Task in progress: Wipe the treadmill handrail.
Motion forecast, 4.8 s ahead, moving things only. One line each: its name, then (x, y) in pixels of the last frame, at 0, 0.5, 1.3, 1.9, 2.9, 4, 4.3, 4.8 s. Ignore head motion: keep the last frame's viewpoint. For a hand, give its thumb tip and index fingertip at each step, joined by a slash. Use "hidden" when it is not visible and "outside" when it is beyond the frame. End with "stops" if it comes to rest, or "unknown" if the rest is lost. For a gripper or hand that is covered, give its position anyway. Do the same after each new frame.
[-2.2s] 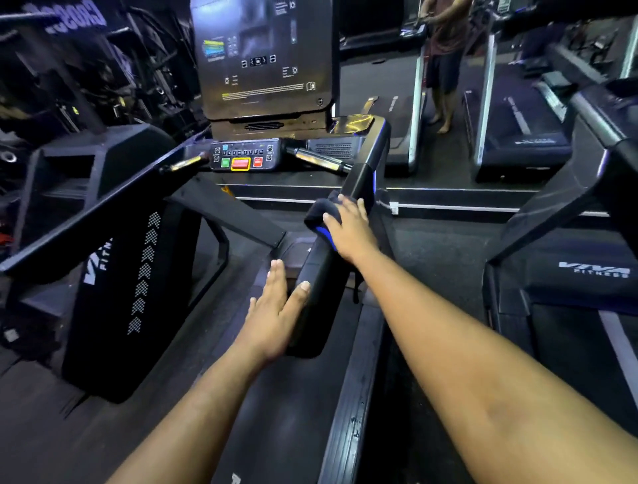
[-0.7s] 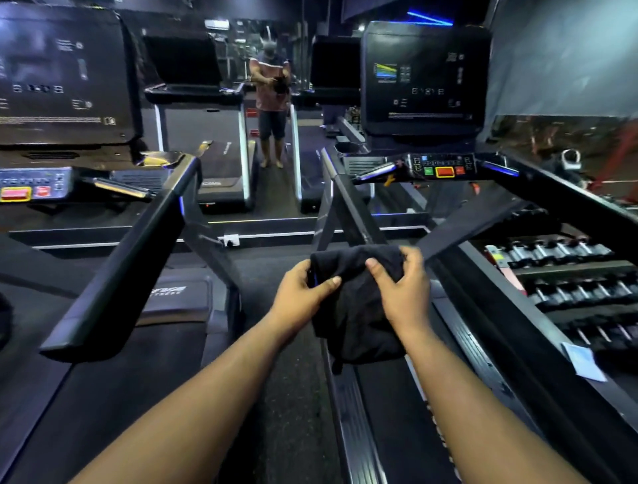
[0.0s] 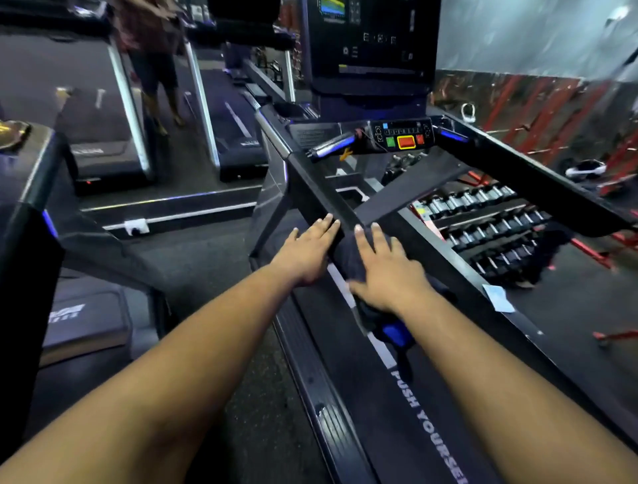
dark grey and blue cleaning cloth: (384, 289) (386, 286) (358, 262) (338, 227) (319, 193) (306, 181) (281, 158) (282, 163)
left hand: (324, 257)/(335, 218) (317, 258)/(334, 218) (307, 246)/(317, 202) (300, 225)/(304, 179) (298, 159)/(318, 142) (290, 145)/(318, 143) (293, 136)/(323, 134) (292, 132)/(325, 136)
right hand: (350, 287)/(362, 230) (352, 290)/(342, 251) (335, 245)/(333, 204) (315, 218)/(313, 178) (290, 191)/(302, 153) (306, 160)/(341, 168) (285, 144)/(304, 155) (287, 153)/(305, 157)

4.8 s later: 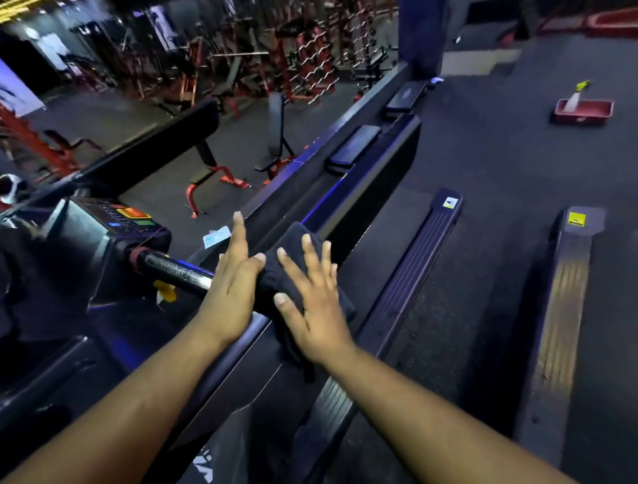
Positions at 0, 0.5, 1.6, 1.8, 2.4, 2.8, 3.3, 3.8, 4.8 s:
dark grey and blue cleaning cloth: (304, 284) (312, 276) (373, 228) (360, 223) (332, 240) (324, 238) (363, 180) (374, 158) (393, 150)
left hand: (259, 258)/(245, 215) (263, 261)/(246, 216) (323, 249)/(313, 205) (321, 243)/(308, 200) (300, 229)/(274, 187) (305, 232)/(279, 189) (363, 203)/(336, 160) (370, 207)/(348, 167) (370, 206)/(347, 166)
right hand: (284, 281)/(294, 238) (291, 244)/(289, 219) (379, 196)/(393, 206) (347, 219)/(374, 209) (304, 235)/(300, 209) (306, 229)/(314, 197) (350, 180)/(358, 158) (368, 154)/(374, 135) (376, 158)/(405, 147)

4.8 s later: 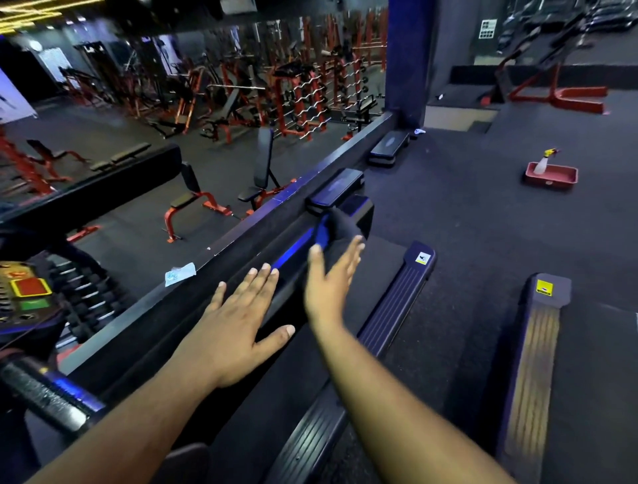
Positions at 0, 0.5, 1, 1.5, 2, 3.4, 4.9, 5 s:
dark grey and blue cleaning cloth: (334, 242) (313, 251) (258, 311) (146, 439) outside (1, 407) outside outside
left hand: (288, 325)/(273, 267) (287, 325)/(268, 265) (225, 407)/(180, 329) outside outside outside outside outside
right hand: (314, 252)/(349, 239) (299, 246)/(306, 228) (243, 322)/(253, 286) (83, 424)/(120, 383) outside/(30, 414) (13, 438)/outside outside outside

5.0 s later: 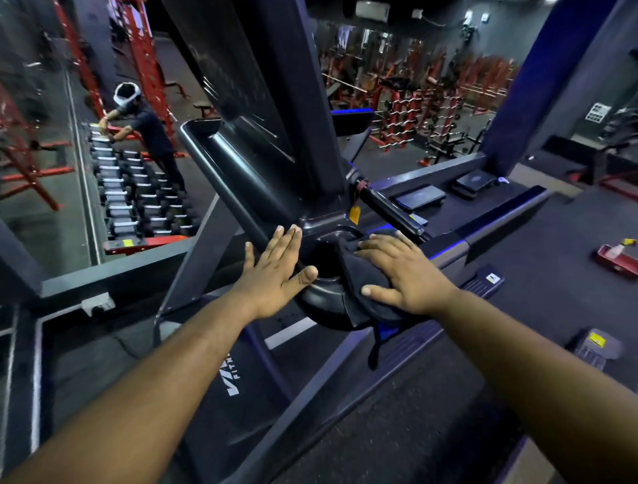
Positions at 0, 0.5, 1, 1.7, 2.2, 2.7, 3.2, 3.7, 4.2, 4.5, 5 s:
dark grey and blue cleaning cloth: (379, 284) (373, 295) (353, 300) (313, 289) (355, 286) (327, 278) (341, 281) (320, 277) (361, 286) (342, 269) (347, 261)
left hand: (315, 269)/(299, 227) (311, 261)/(305, 228) (286, 267)/(300, 225) (267, 248)/(300, 219) stops
right hand: (352, 283)/(355, 255) (352, 306)/(351, 266) (319, 312)/(336, 274) (281, 257)/(312, 279) (318, 265)/(354, 238) (296, 274)/(326, 277) (317, 276)/(338, 253) (275, 260)/(304, 259) (328, 262)/(360, 249) (299, 243)/(326, 231) (305, 243)/(336, 228)

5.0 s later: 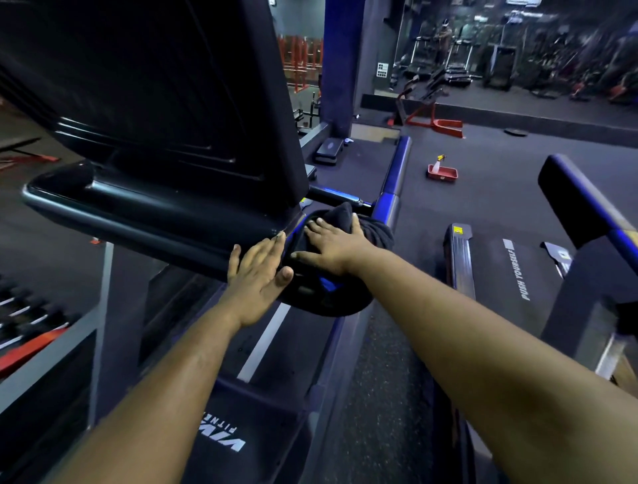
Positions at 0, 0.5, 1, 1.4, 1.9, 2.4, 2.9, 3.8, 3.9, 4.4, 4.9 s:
dark grey and blue cleaning cloth: (339, 251) (376, 247) (393, 221) (394, 227) (399, 217) (401, 190) (399, 191) (405, 168) (406, 161) (404, 155) (405, 175)
left hand: (290, 272)/(280, 232) (362, 284)/(332, 231) (423, 245)/(372, 208) (419, 248)/(374, 209) (427, 234)/(376, 205) (428, 208)/(386, 184) (438, 203)/(393, 182) (433, 177)/(398, 158) (431, 174)/(400, 154) (432, 172)/(401, 153) (436, 166)/(400, 155)
right hand: (298, 253)/(308, 229) (360, 245)/(358, 224) (386, 211)/(377, 198) (389, 228)/(371, 206) (388, 230)/(371, 209) (397, 197)/(385, 182) (399, 179)/(405, 181) (401, 159)/(389, 161) (403, 149)/(391, 155) (399, 145)/(392, 143) (408, 173)/(402, 171)

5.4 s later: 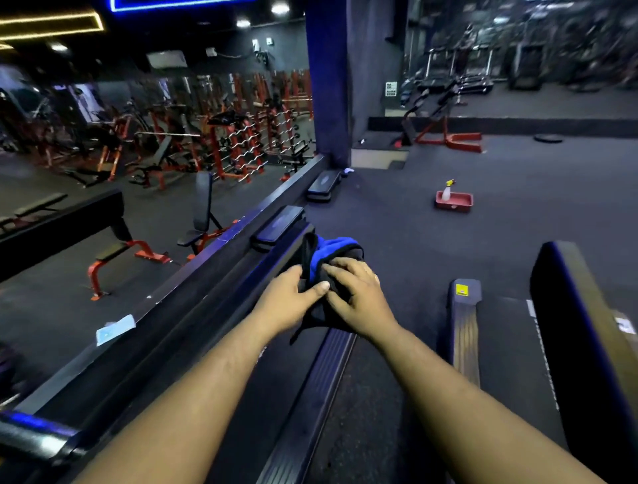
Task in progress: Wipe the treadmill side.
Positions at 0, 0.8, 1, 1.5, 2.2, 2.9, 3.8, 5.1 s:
dark grey and blue cleaning cloth: (327, 274) (376, 227) (371, 220) (395, 185) (351, 178) (270, 187) (190, 133) (259, 211)
left hand: (334, 278)/(322, 273) (378, 194)/(383, 196) (393, 177)/(395, 179) (375, 150)/(366, 158) (340, 166)/(343, 172) (266, 181)/(265, 175) (179, 127)/(178, 144) (266, 187)/(266, 199)
right hand: (329, 286)/(326, 265) (420, 234)/(425, 237) (400, 196)/(410, 198) (429, 184)/(434, 189) (352, 167)/(352, 168) (272, 174)/(265, 172) (179, 121)/(173, 122) (252, 223)/(258, 234)

